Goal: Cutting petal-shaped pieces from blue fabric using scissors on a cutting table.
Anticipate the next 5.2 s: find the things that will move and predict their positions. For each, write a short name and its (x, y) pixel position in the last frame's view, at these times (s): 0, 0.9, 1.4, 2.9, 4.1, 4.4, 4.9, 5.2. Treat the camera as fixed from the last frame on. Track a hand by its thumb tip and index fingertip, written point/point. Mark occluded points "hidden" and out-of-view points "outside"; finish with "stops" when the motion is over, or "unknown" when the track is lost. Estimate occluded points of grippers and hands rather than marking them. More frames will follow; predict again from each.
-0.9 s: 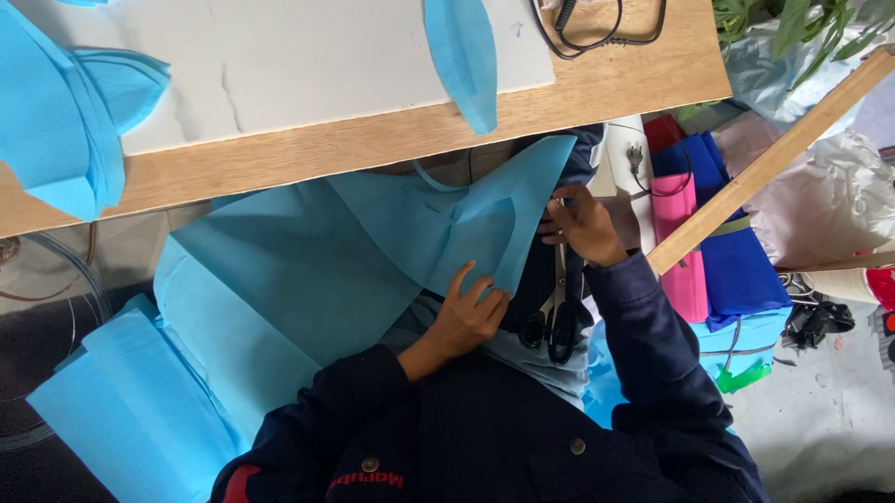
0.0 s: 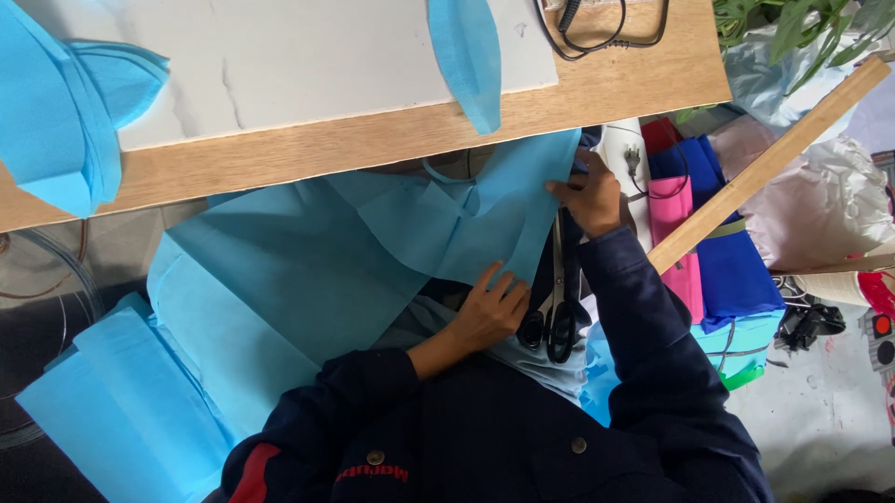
black-handled scissors: (554, 300) (554, 300) (554, 300) (554, 300) (554, 300) (554, 300) (554, 281) (598, 271)
left hand: (530, 291)/(528, 292) (493, 286)/(485, 290) (483, 265)/(489, 275) (514, 268)/(500, 261) (524, 259)/(519, 260) (525, 258)/(519, 263) (523, 262)/(512, 258) (517, 266)/(507, 259)
right hand: (548, 177)/(575, 152) (567, 166)/(591, 140) (574, 168)/(604, 151) (554, 179)/(599, 142) (558, 169)/(594, 129) (548, 174)/(585, 136) (553, 247)/(572, 229) (597, 235)/(612, 219)

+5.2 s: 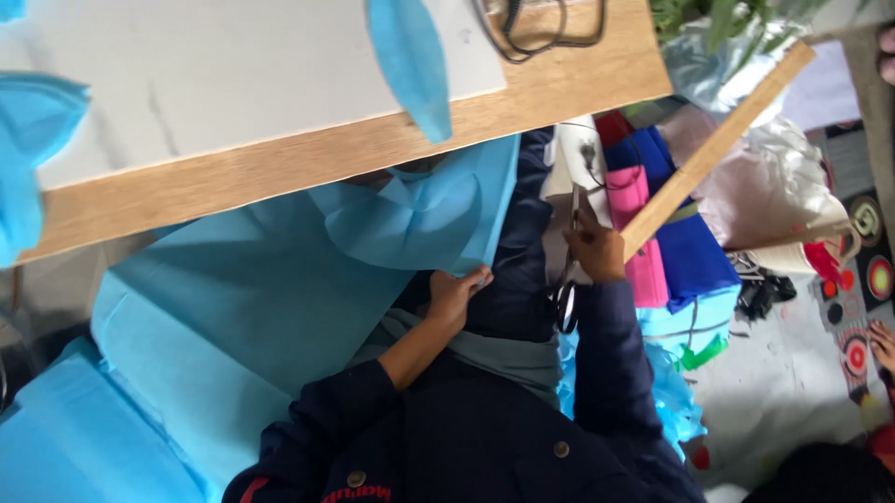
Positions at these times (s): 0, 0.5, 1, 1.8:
black-handled scissors: (569, 265) (553, 247) hidden hidden
left hand: (490, 269)/(480, 263) (494, 273)/(482, 268) (508, 276)/(502, 275) (508, 279)/(514, 297)
right hand: (564, 231)/(577, 214) (551, 244)/(558, 220) (515, 188)/(512, 193) (510, 190)/(529, 193)

